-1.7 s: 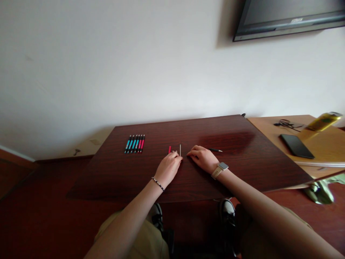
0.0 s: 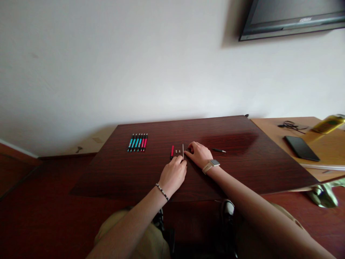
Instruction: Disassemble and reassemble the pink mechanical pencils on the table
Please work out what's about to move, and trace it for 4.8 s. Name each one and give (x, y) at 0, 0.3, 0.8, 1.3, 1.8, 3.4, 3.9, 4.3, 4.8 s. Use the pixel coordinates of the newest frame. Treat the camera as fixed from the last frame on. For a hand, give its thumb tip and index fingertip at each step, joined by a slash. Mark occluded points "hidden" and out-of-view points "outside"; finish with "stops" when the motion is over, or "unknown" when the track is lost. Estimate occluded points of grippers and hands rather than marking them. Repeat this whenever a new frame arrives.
black pencil grip section: (218, 150) (218, 150) (218, 150) (218, 150) (218, 150) (218, 150) (210, 152) (203, 153) (193, 155)
small silver cone tip: (224, 152) (224, 152) (224, 152) (224, 152) (224, 152) (224, 152) (213, 153) (203, 154) (189, 156)
left hand: (186, 166)/(186, 167) (186, 166)/(186, 167) (186, 165)/(186, 167) (186, 166)/(186, 166) (186, 166)/(187, 165) (186, 166)/(188, 163) (186, 165)/(187, 163) (186, 161)/(190, 160) (189, 159)/(189, 160)
right hand: (186, 151)/(190, 149) (186, 150)/(188, 147) (188, 150)/(185, 151) (190, 150)/(185, 147) (188, 153)/(184, 144) outside (217, 147)/(216, 145) (212, 148)/(209, 147) (200, 154)/(199, 153)

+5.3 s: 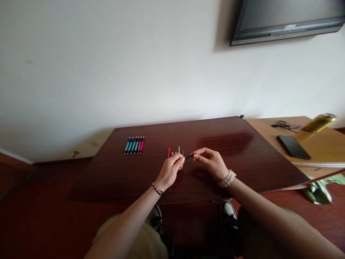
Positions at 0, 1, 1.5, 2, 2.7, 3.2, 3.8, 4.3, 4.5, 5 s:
left hand: (184, 157)/(184, 166) (182, 154)/(178, 169) (182, 155)/(181, 166) (177, 152)/(172, 166) (189, 165)/(184, 174) (190, 167)/(185, 175) (190, 168)/(185, 174) (184, 163)/(181, 166) (183, 165)/(182, 167) (185, 168)/(185, 169)
right hand: (195, 157)/(194, 154) (192, 161)/(192, 158) (191, 161)/(192, 158) (196, 155)/(197, 155) (194, 157)/(193, 152) (190, 156)/(188, 145) (186, 157)/(185, 145) (192, 165)/(185, 162) (189, 171)/(185, 167) (188, 168)/(187, 168)

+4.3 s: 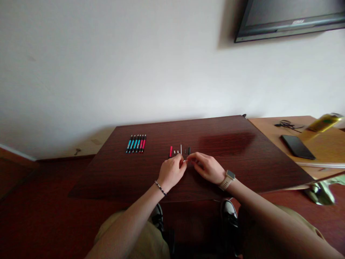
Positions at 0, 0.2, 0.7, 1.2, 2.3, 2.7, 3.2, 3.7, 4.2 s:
small silver cone tip: hidden (187, 163) (193, 156) (197, 150) (195, 151) stops
left hand: (186, 161)/(183, 165) (185, 164)/(184, 166) (187, 167)/(187, 167) (191, 169)/(189, 171) (192, 170)/(190, 171) (192, 171)/(189, 172) (191, 172)/(190, 173) (192, 173)/(190, 174) (188, 172)/(186, 175)
right hand: (194, 164)/(187, 161) (192, 169)/(188, 165) (190, 167)/(189, 166) (199, 151)/(198, 151) (197, 151)/(196, 149) (198, 153)/(198, 153) (198, 151)/(195, 150) (199, 152)/(196, 150) (192, 173)/(193, 173)

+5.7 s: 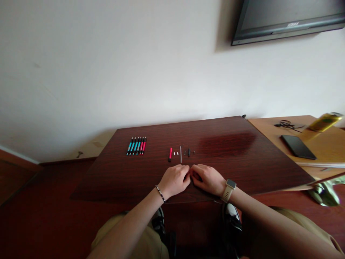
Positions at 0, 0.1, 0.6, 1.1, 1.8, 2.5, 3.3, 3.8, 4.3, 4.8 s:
black pencil grip section: (189, 153) (189, 153) (189, 153) (189, 153) (193, 154) (204, 168) (193, 164) (188, 163) (190, 158) (188, 159)
left hand: (188, 174)/(187, 177) (188, 174)/(187, 177) (188, 174)/(187, 177) (187, 174)/(187, 177) (188, 174)/(188, 177) (187, 174)/(187, 177) (190, 167)/(189, 170) (187, 164)/(187, 166) (188, 162)/(189, 161) (188, 162)/(190, 162)
right hand: (194, 177)/(194, 178) (194, 177)/(194, 178) (195, 173)/(194, 174) (192, 154)/(191, 145) (195, 156)/(188, 148) (208, 169)/(203, 167) (198, 156)/(195, 153) (194, 152)/(194, 152) (196, 157)/(195, 157) (195, 160)/(194, 158)

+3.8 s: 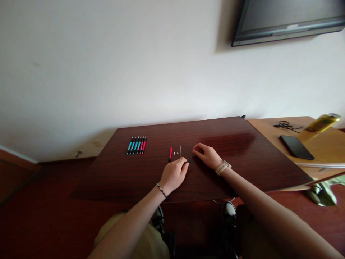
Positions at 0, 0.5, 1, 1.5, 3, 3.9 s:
right hand: (194, 152)/(194, 152) (196, 157)/(195, 156) (195, 159)/(194, 157) (195, 155)/(197, 166) (195, 156)/(200, 168) (194, 161)/(193, 158)

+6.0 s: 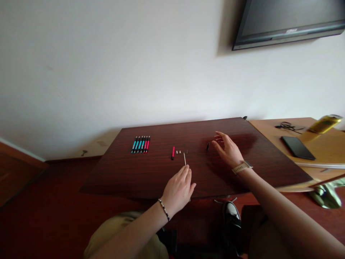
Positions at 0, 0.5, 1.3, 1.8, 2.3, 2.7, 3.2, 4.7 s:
thin white refill tube: (185, 159) (187, 160) (186, 160) (187, 160) (187, 158) (188, 153) (191, 149) (197, 153)
left hand: (195, 184)/(193, 171) (192, 182)/(194, 173) (192, 179)/(194, 172) (191, 179)/(193, 173) (190, 174)/(192, 169) (191, 166)/(193, 163) (191, 159)/(194, 161) (189, 158)/(194, 160)
right hand: (214, 142)/(216, 133) (214, 142)/(216, 133) (213, 143)/(214, 134) (213, 143)/(214, 134) (213, 143)/(214, 134) (211, 145)/(210, 136) (207, 145)/(206, 140) (208, 150)/(204, 148)

